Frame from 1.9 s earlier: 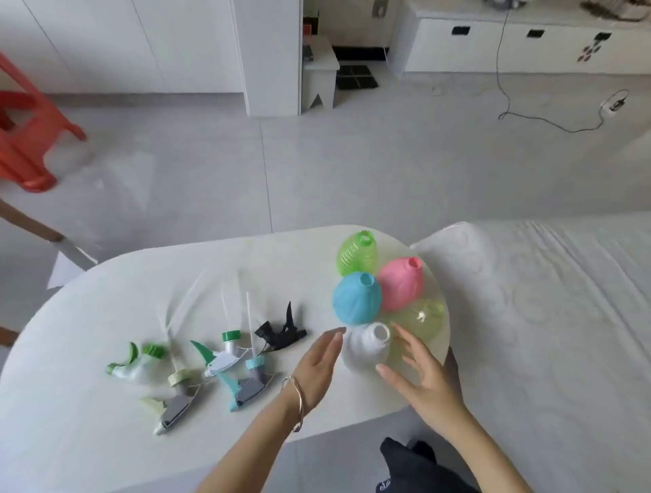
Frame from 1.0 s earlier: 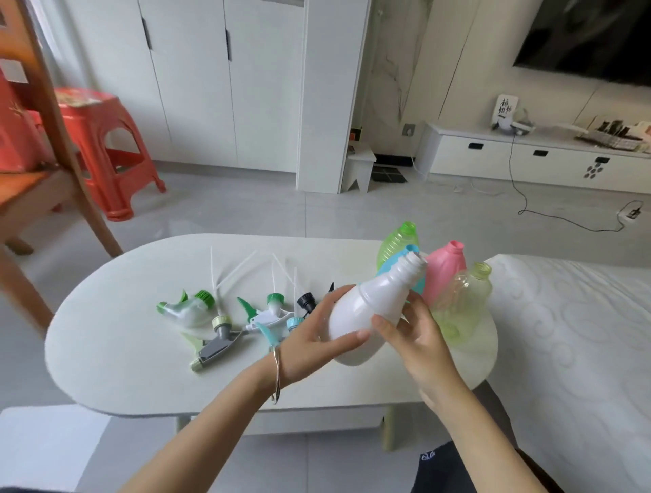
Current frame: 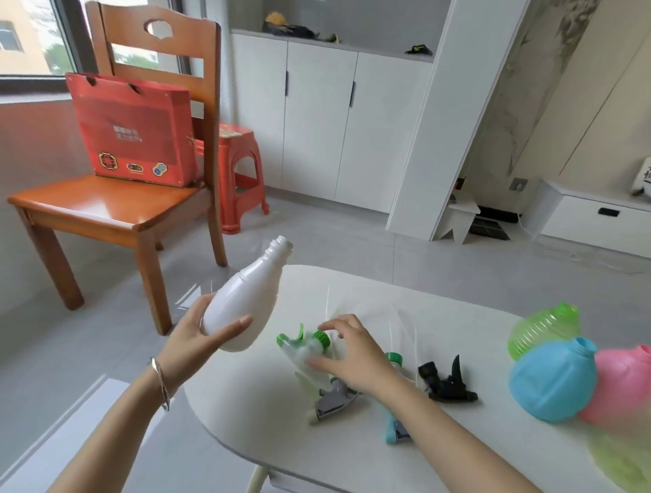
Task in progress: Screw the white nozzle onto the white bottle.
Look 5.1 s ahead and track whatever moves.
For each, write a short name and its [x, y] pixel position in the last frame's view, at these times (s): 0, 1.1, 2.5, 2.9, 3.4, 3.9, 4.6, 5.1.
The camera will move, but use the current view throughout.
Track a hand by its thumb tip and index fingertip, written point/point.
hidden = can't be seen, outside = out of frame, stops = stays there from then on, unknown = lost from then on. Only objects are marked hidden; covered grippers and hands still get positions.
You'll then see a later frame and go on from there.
white plastic bottle: [246, 300] [275, 303] [327, 328] [328, 328] [331, 314] [333, 323] [337, 321] [344, 323]
white spray nozzle with green tip and collar: [305, 350] [454, 279] [422, 291] [423, 292] [429, 290] [430, 288] [431, 290] [435, 282]
left hand: [247, 322]/[236, 297] [272, 317]/[257, 298] [306, 316]/[310, 311] [294, 297]/[312, 312] [305, 321]/[315, 304] [303, 306]/[312, 313] [300, 303]/[314, 308] [333, 354]/[326, 305]
right hand: [304, 356]/[316, 327] [464, 267]/[441, 263] [396, 315]/[392, 300] [399, 307]/[392, 299] [406, 308]/[397, 300] [407, 308]/[397, 299] [406, 305]/[396, 300] [410, 292]/[406, 291]

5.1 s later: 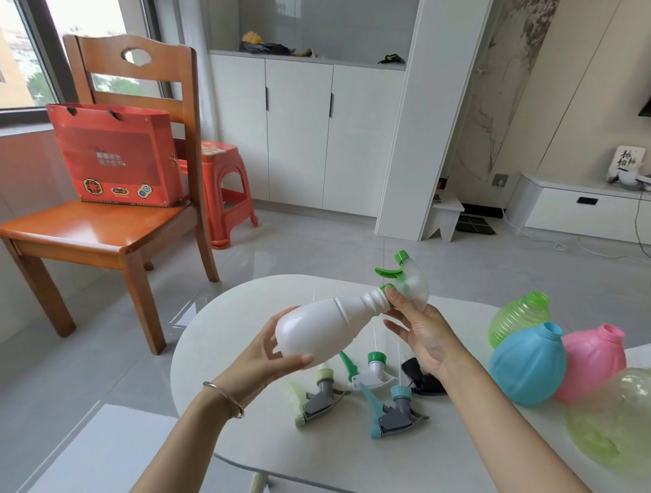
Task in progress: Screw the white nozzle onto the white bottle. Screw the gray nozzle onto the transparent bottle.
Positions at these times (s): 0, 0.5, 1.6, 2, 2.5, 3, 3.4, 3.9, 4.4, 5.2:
white plastic bottle: [323, 327] [324, 330] [298, 298] [238, 269] [236, 283] stops
white spray nozzle with green tip and collar: [408, 282] [400, 270] [344, 220] [252, 200] [232, 222] stops
transparent yellowish bottle: [613, 419] [613, 419] [613, 419] [613, 419] [613, 419] [613, 419] [613, 419] [613, 419] [613, 419] outside
left hand: [313, 357]/[307, 311] [306, 333]/[316, 322] [283, 306]/[277, 268] [225, 276]/[225, 248] [230, 286]/[227, 263] [236, 283]/[232, 261] [224, 286]/[214, 268] [276, 293]/[275, 279] [465, 329]/[452, 309] [568, 375]/[534, 327]
right hand: [386, 293]/[384, 293] [390, 283]/[370, 276] [310, 286]/[306, 272] [239, 257]/[238, 245] [228, 272]/[240, 259] [231, 270]/[243, 258] [246, 267]/[258, 248] [361, 274]/[365, 250] [566, 306]/[577, 279] [633, 395]/[638, 363]

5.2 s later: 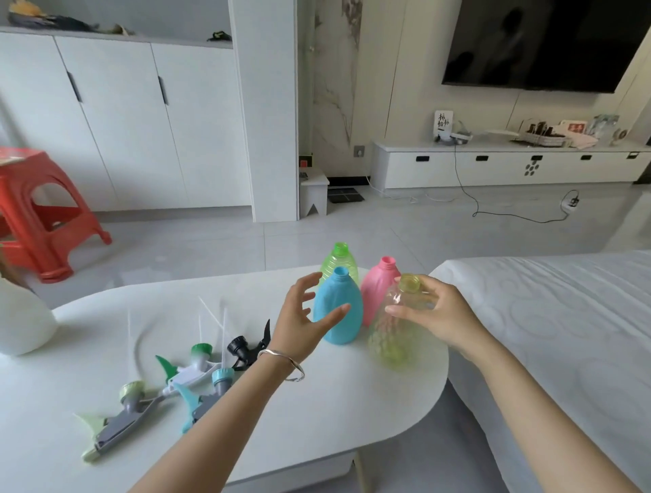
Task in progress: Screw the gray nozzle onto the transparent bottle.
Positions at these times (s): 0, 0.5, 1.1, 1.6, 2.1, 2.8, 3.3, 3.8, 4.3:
transparent yellowish bottle: [401, 325] [288, 298] [105, 326] [15, 361] [26, 349] [72, 342] [63, 343] [122, 350] [136, 344]
gray spray nozzle with pale green trigger: [122, 421] [122, 421] [122, 421] [125, 423] [119, 327] [236, 267] [236, 269] [202, 290] [205, 288]
left hand: [345, 308]/[322, 275] [275, 322]/[263, 275] [71, 358]/[70, 315] outside outside [34, 372]/[26, 348] [22, 372]/[18, 347] [55, 376]/[70, 335] [58, 338]/[101, 332]
right hand: [386, 308]/[391, 281] [300, 268]/[306, 249] [161, 323]/[171, 297] [107, 450]/[99, 403] [90, 331]/[101, 327] [229, 252]/[213, 260] [227, 252]/[213, 259] [164, 321]/[176, 305] [171, 322]/[176, 307]

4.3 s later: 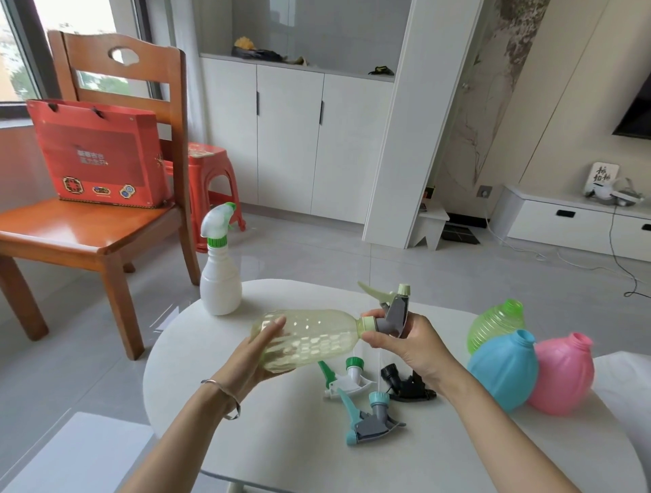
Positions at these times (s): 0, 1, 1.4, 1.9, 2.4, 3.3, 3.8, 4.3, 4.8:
transparent yellowish bottle: [308, 340] [319, 339] [323, 339] [321, 339] [322, 333] [310, 311] [276, 283] [264, 284] [262, 286]
gray spray nozzle with pale green trigger: [394, 313] [402, 315] [404, 317] [399, 300] [394, 290] [368, 247] [318, 219] [272, 227] [270, 230]
left hand: [289, 323]/[295, 322] [304, 364]/[302, 324] [311, 362]/[299, 316] [303, 335]/[308, 336] [300, 321]/[312, 339] [288, 310]/[302, 305] [235, 272]/[229, 271] [234, 287]/[204, 268] [233, 289]/[207, 266]
right hand: [364, 336]/[365, 322] [372, 320]/[374, 327] [374, 320]/[374, 331] [374, 307]/[377, 313] [370, 298]/[365, 294] [301, 316]/[314, 295] [263, 290]/[286, 269] [250, 298]/[269, 273] [253, 301]/[266, 272]

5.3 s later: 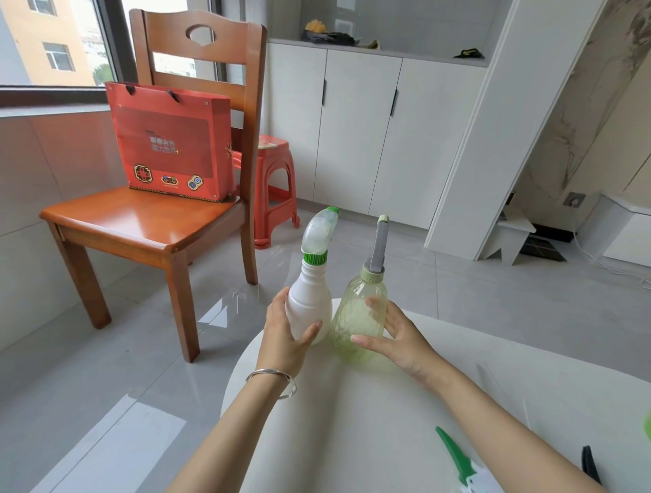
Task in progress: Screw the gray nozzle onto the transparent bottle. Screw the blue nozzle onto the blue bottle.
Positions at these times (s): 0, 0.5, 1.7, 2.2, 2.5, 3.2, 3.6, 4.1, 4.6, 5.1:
blue plastic bottle: outside outside outside outside outside [480, 419] [440, 410] [440, 399] [439, 403] [447, 410]
blue and gray spray nozzle: outside outside outside outside outside outside outside [594, 435] outside outside
left hand: [319, 323]/[293, 286] [330, 323]/[281, 287] outside outside outside outside/[500, 414] outside/[448, 401] [504, 484]/[448, 391] [503, 477]/[442, 391] [508, 483]/[450, 397]
right hand: [352, 338]/[363, 297] [366, 334]/[385, 285] outside outside outside outside/[593, 469] outside [609, 480]/[607, 451] outside outside

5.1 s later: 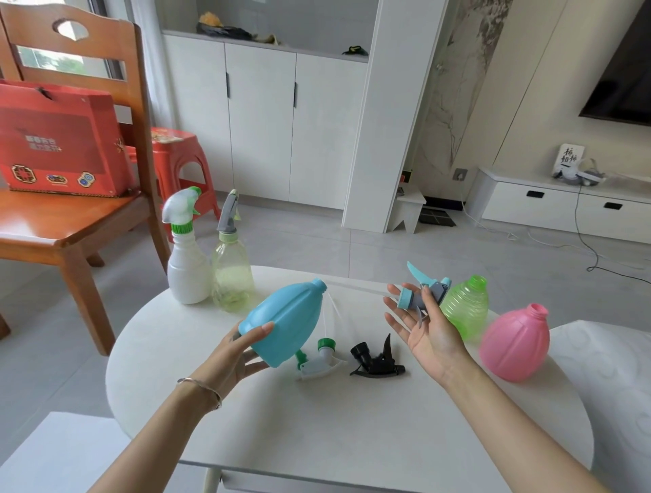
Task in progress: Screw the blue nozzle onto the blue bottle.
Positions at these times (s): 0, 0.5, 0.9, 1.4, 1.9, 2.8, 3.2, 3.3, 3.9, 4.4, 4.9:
blue plastic bottle: [284, 322] [288, 332] [305, 339] [312, 330] [320, 329] [314, 330] [304, 327] [298, 325] [206, 303] [153, 314] [147, 318]
blue and gray spray nozzle: [425, 295] [413, 300] [382, 305] [382, 301] [387, 300] [379, 283] [367, 274] [359, 267] [236, 233] [159, 249] [144, 254]
left hand: [272, 334]/[277, 309] [269, 336]/[284, 315] [281, 311]/[300, 321] [285, 319]/[292, 309] [296, 332]/[305, 319] [298, 338]/[300, 314] [284, 333]/[291, 312] [280, 333]/[293, 314] [182, 301]/[194, 274] [131, 312]/[148, 299] [125, 304]/[136, 289]
right hand: [423, 285]/[406, 284] [389, 308]/[381, 306] [352, 333]/[352, 314] [357, 316]/[357, 311] [365, 311]/[362, 307] [364, 301]/[354, 294] [345, 295]/[339, 289] [319, 307]/[316, 298] [207, 312]/[237, 272] [147, 320]/[176, 279] [147, 328]/[176, 287]

